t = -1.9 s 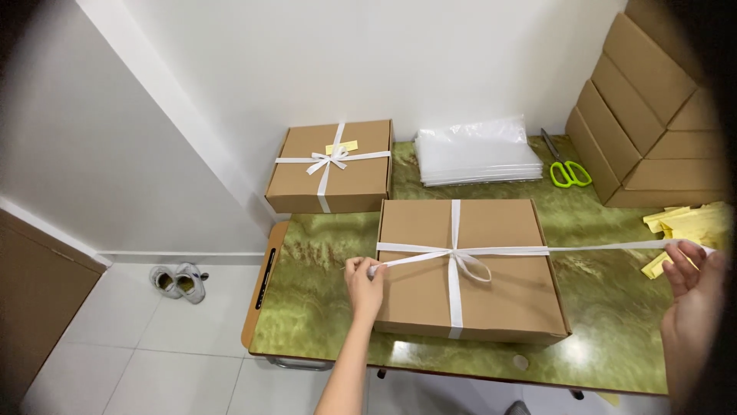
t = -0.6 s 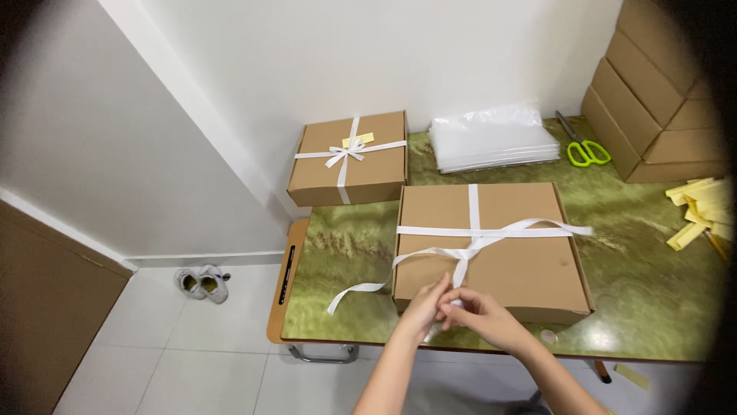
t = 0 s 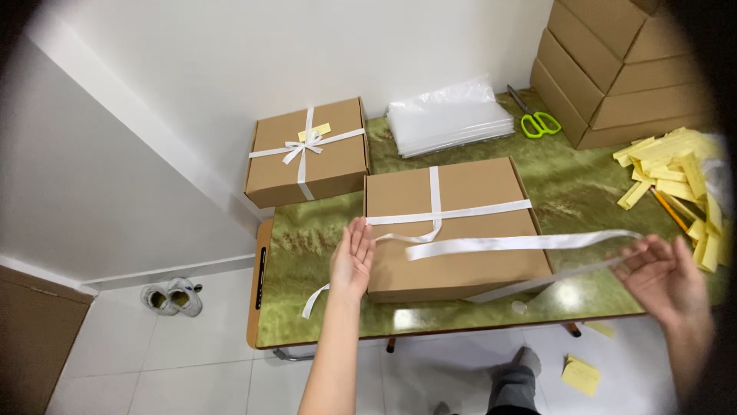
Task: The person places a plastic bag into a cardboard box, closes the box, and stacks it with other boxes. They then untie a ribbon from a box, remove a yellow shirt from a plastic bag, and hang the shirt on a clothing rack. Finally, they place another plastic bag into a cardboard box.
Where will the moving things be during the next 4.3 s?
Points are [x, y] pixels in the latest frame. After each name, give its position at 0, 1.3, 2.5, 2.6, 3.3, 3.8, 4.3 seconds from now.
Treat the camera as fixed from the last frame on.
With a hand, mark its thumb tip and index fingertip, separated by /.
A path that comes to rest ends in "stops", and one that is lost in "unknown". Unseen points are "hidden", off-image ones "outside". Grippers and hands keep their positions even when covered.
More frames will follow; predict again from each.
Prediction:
brown cardboard box with hinged lid: [454, 228] [454, 228] [449, 229] [452, 227] [451, 230] [462, 224] [534, 267]
long white ribbon: [461, 242] [451, 211] [451, 206] [451, 206] [451, 206] [450, 193] [446, 202]
left hand: [346, 228]/[357, 219] [450, 190]/[454, 198] [393, 200]/[386, 187] [390, 208]/[383, 191] [387, 222]/[364, 218] [442, 204]/[430, 184] [457, 175]/[457, 181]
right hand: [677, 237]/[650, 239] [452, 190]/[445, 186] [518, 223]/[533, 201] [525, 239]/[546, 224] [517, 261]/[514, 272] [507, 240]/[508, 244] [637, 279]/[627, 280]

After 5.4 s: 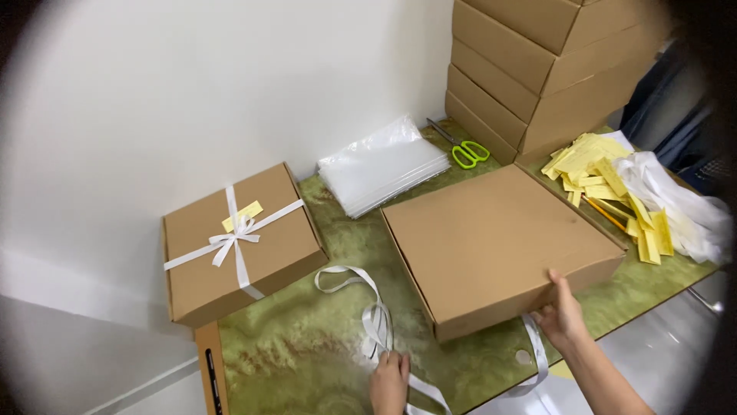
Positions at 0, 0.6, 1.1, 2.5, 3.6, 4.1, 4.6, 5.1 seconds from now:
brown cardboard box with hinged lid: [501, 248] [481, 267] stops
long white ribbon: [385, 340] outside outside outside outside outside outside outside
left hand: [408, 354]/[400, 361] outside outside outside outside outside outside [645, 350]/[636, 307]
right hand: [550, 272]/[549, 274] [548, 346]/[552, 348] outside outside outside outside outside outside

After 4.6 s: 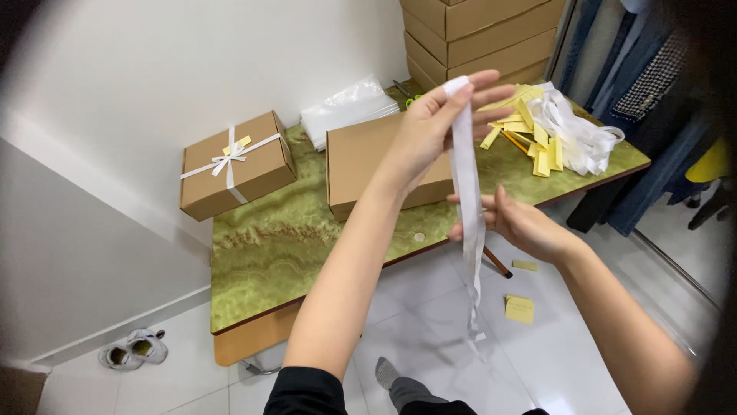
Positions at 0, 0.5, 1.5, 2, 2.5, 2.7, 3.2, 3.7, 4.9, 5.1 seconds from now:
long white ribbon: [469, 190] [455, 198] [504, 171] [498, 170] [495, 163] [498, 175] [496, 221] [490, 190] [589, 156] [576, 114]
left hand: [473, 87]/[499, 75] [371, 115]/[388, 108] [460, 170]/[530, 188] [505, 169]/[505, 128] [511, 183]/[526, 168] [516, 212]/[538, 220] [535, 203]/[562, 200] [511, 104]/[547, 110] [542, 148]/[539, 153] [531, 124]/[542, 114]
right hand: [499, 187]/[450, 200] [503, 236]/[501, 258] [516, 121]/[497, 102] [506, 125]/[492, 110] [509, 113]/[494, 75] [511, 106]/[504, 82] [540, 175]/[508, 190] [502, 224]/[471, 235] [595, 210]/[605, 215] [601, 164]/[607, 168]

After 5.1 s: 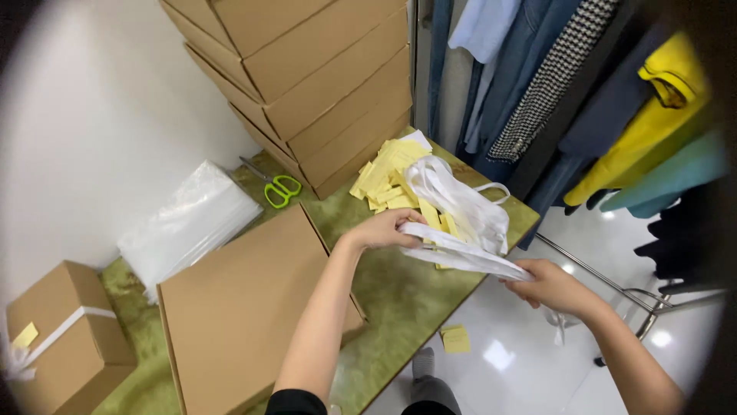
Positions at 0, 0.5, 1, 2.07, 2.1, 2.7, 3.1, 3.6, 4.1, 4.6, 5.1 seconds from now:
brown cardboard box with hinged lid: [253, 311] [253, 311] [253, 311] [267, 300] [265, 298] [230, 392] outside outside outside outside outside
long white ribbon: [466, 254] [449, 187] [449, 184] [446, 203] [446, 203] hidden hidden hidden hidden hidden hidden
left hand: [416, 248]/[423, 221] [418, 168]/[418, 147] [415, 171]/[412, 157] [280, 312]/[280, 302] [273, 329]/[273, 320] outside outside outside outside outside outside
right hand: [507, 290]/[514, 295] [479, 228]/[487, 209] [471, 234]/[487, 205] [350, 294]/[353, 275] [349, 296]/[351, 275] [318, 356]/[308, 337] [281, 390]/[276, 371] [257, 376]/[261, 363] [252, 365]/[247, 346] [222, 361]/[211, 338] [215, 372]/[209, 345]

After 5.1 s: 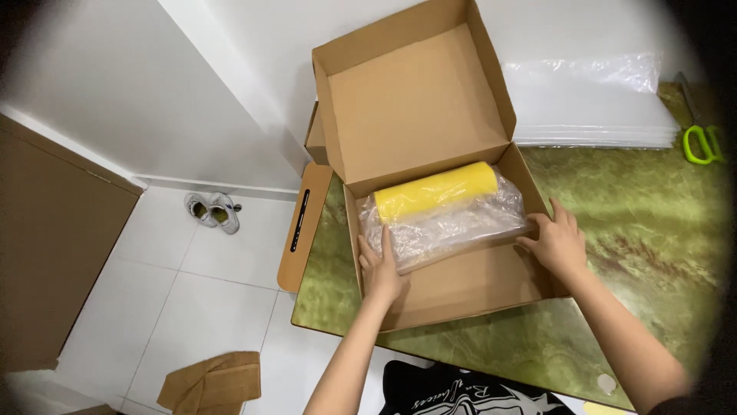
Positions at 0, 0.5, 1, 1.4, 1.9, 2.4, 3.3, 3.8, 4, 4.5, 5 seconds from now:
clear plastic zip bag: [447, 225] [449, 208] [444, 220] [471, 280] [460, 287] [471, 284] [472, 280] [466, 277] [460, 275] [459, 274] [466, 282]
rolled yellow shirt: [435, 191] [435, 191] [439, 211] [445, 216] [446, 235] stops
left hand: [413, 280]/[384, 227] [381, 238]/[342, 199] [368, 190]/[348, 170] [381, 279]/[348, 249] [388, 400]/[396, 408] outside outside outside outside outside outside/[479, 406]
right hand: [519, 242]/[530, 218] [530, 208]/[537, 198] [556, 161]/[573, 144] [602, 273]/[604, 236] outside/[601, 396] outside/[539, 405] outside outside [517, 393]/[508, 397] [581, 387]/[572, 391] [630, 404]/[617, 409]

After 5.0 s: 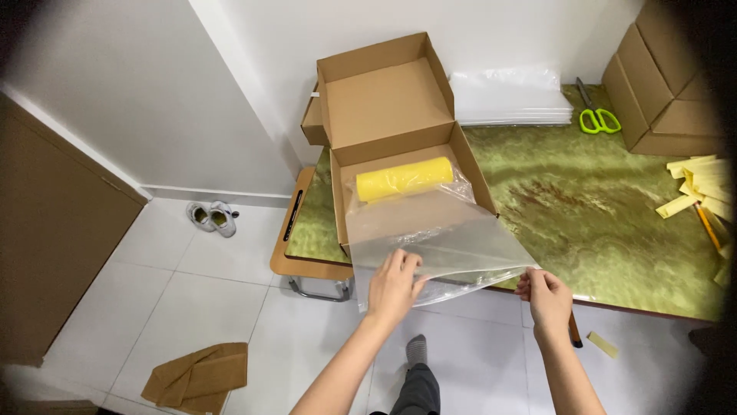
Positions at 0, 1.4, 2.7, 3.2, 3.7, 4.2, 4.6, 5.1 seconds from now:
clear plastic zip bag: [428, 240] [418, 207] [376, 145] [387, 177] [370, 163] [365, 144] [366, 154] [351, 157]
rolled yellow shirt: [404, 179] [399, 173] [388, 121] [380, 140] [377, 146] [422, 148] [465, 157] [461, 160]
left hand: [425, 280]/[418, 268] [333, 150]/[334, 163] [275, 103]/[286, 97] [255, 132]/[262, 133] [283, 75]/[293, 79] [275, 83]/[285, 87] [277, 96]/[286, 100] [332, 116]/[332, 108]
right hand: [527, 270]/[521, 277] [385, 164]/[407, 186] [389, 130]/[403, 128] [399, 152]/[396, 142] [387, 165]/[392, 157] [426, 166]/[438, 161] [467, 173]/[491, 152] [460, 174]/[491, 162]

